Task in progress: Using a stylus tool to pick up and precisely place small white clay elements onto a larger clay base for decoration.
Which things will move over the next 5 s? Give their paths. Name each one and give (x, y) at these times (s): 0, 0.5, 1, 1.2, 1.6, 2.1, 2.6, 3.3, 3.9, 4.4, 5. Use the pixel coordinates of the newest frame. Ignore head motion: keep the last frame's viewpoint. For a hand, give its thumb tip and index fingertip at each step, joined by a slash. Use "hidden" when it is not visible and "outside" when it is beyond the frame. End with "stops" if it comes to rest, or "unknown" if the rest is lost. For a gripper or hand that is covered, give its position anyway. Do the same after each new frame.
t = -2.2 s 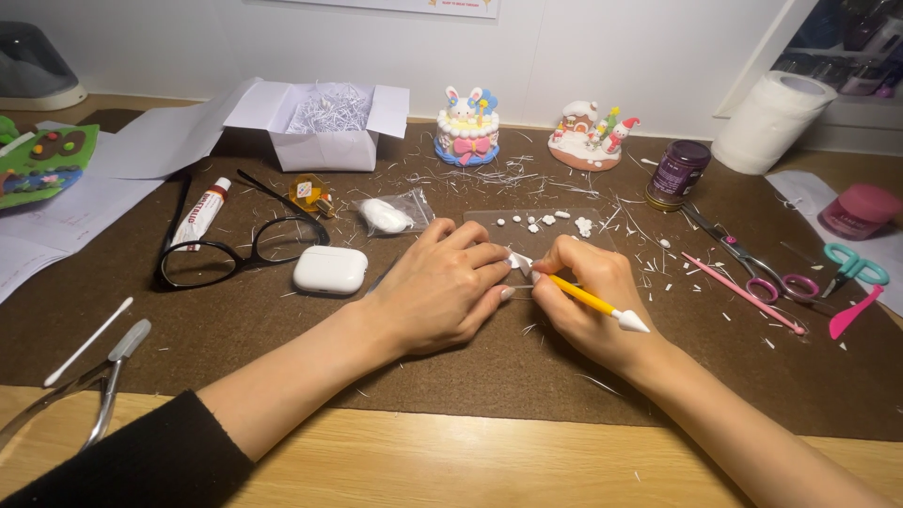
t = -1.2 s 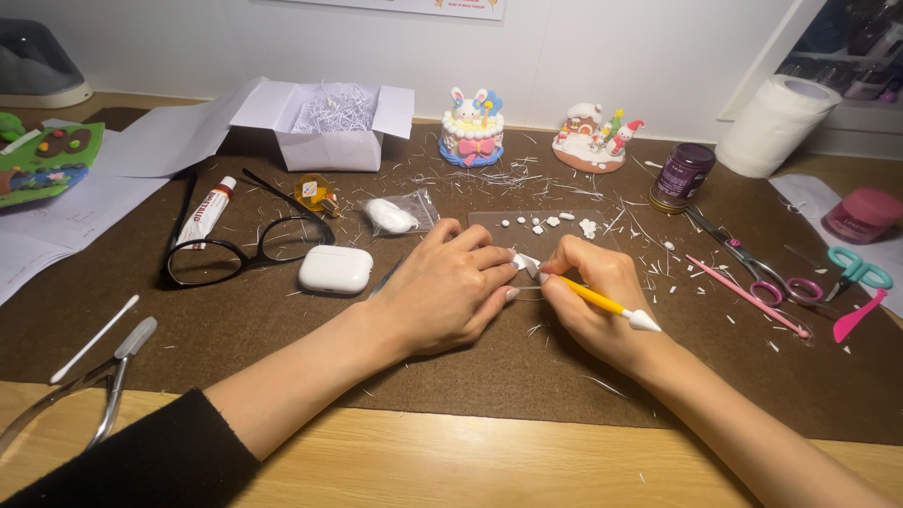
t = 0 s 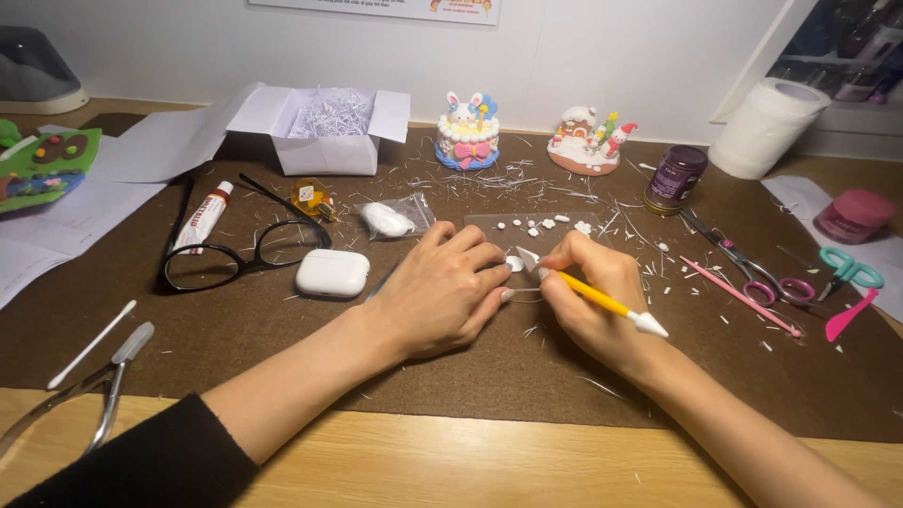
yellow sculpting tool with white tips: (591, 294) (577, 299) (579, 297) (578, 297) (575, 300) (574, 305) (577, 303) (594, 296) (606, 271) (604, 262) (606, 262)
small white clay piece: (514, 264) (515, 263) (514, 264) (514, 264) (515, 265) (513, 266) (514, 265) (513, 265) (520, 249) (525, 236) (534, 240)
left hand: (504, 290)/(501, 282) (507, 291)/(500, 284) (507, 290)/(501, 285) (507, 290)/(499, 284) (506, 290)/(497, 285) (507, 290)/(498, 283) (506, 290)/(496, 284) (506, 287)/(499, 285) (505, 265)/(505, 260) (519, 240)/(521, 223) (533, 244)/(545, 219)
right hand: (548, 273)/(545, 275) (540, 280)/(539, 284) (541, 276)/(539, 280) (542, 276)/(541, 282) (540, 278)/(540, 284) (535, 280)/(535, 284) (537, 277)/(537, 282) (548, 268)/(547, 271) (568, 247)/(564, 241) (562, 234)/(542, 226) (551, 241)/(544, 232)

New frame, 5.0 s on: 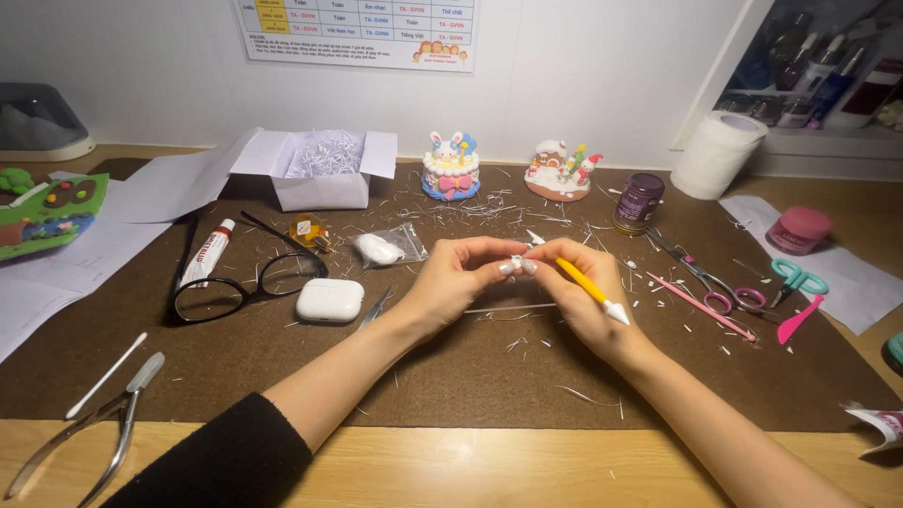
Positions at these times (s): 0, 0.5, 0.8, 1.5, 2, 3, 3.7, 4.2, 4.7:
left hand: (514, 266)/(524, 243) (498, 246)/(500, 265) (510, 264)/(510, 263) (503, 239)/(503, 275) (507, 260)/(507, 263) (512, 262)/(512, 268) (511, 263)/(513, 268) (498, 240)/(496, 275) (507, 255)/(507, 272)

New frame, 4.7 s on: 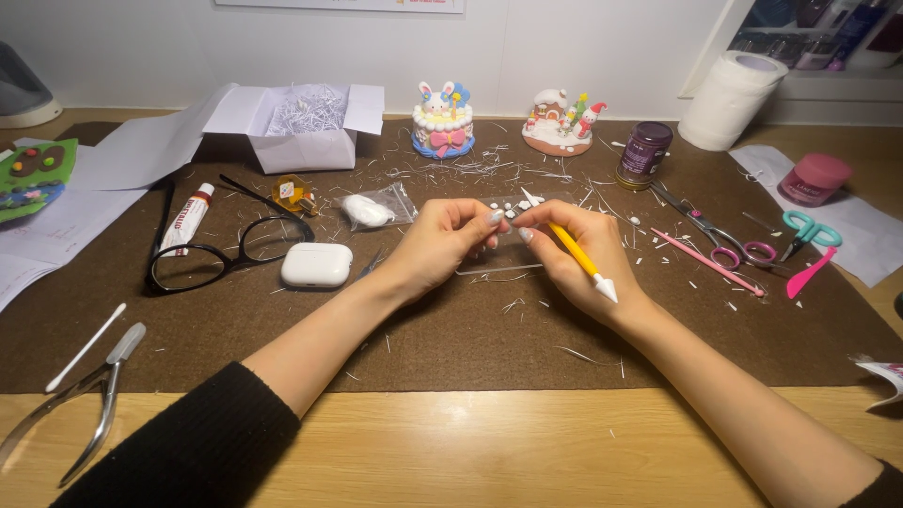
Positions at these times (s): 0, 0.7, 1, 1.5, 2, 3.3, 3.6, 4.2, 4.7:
left hand: (501, 214)/(501, 232) (505, 213)/(501, 235) (511, 228)/(514, 226) (507, 223)/(505, 230) (504, 217)/(502, 227) (503, 229)/(509, 224) (509, 232)/(508, 230) (511, 224)/(507, 234) (505, 216)/(507, 233)

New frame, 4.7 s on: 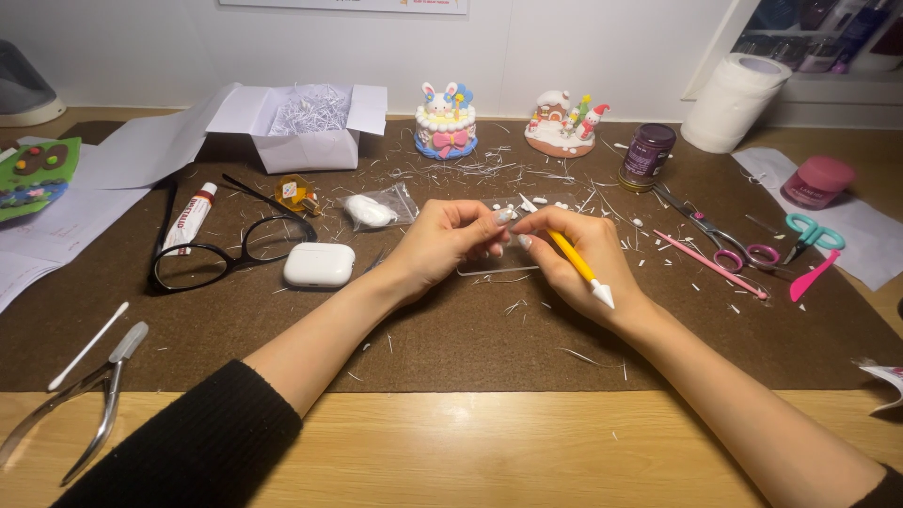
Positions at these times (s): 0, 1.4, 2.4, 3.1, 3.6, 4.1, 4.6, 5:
yellow sculpting tool with white tips: (570, 254) (570, 255) (591, 239) (604, 245) (593, 260) (601, 260) (605, 250) (621, 245)
small white clay piece: hidden hidden hidden (501, 221) hidden hidden hidden (509, 241)
left hand: (508, 217)/(510, 233) (512, 233)/(514, 226) (509, 237)/(512, 226) (503, 240)/(507, 206) (500, 240)/(506, 205) (511, 250)/(524, 222) (498, 249)/(513, 212) (510, 262)/(516, 233)
right hand: (528, 239)/(514, 231) (527, 238)/(514, 229) (554, 206)/(526, 204) (547, 238)/(535, 225) (548, 245)/(536, 233) (550, 242)/(540, 233) (558, 246)/(544, 239) (570, 244)/(557, 236)

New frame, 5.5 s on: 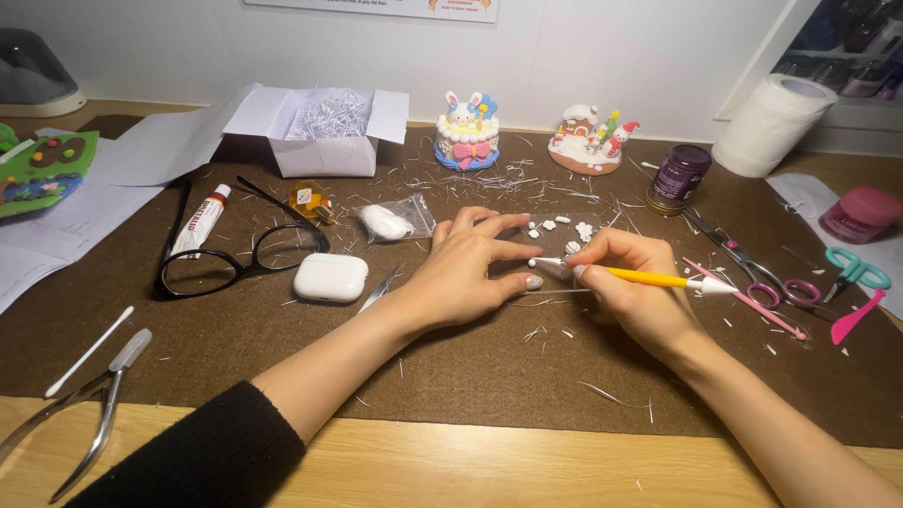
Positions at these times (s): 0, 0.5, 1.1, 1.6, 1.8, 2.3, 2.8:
yellow sculpting tool with white tips: (635, 275) (628, 278) (618, 289) (620, 283) (628, 278) (627, 274) (609, 300)
left hand: (530, 283)/(538, 257) (531, 283)/(537, 256) (507, 292)/(519, 271) (515, 293)/(521, 272) stops

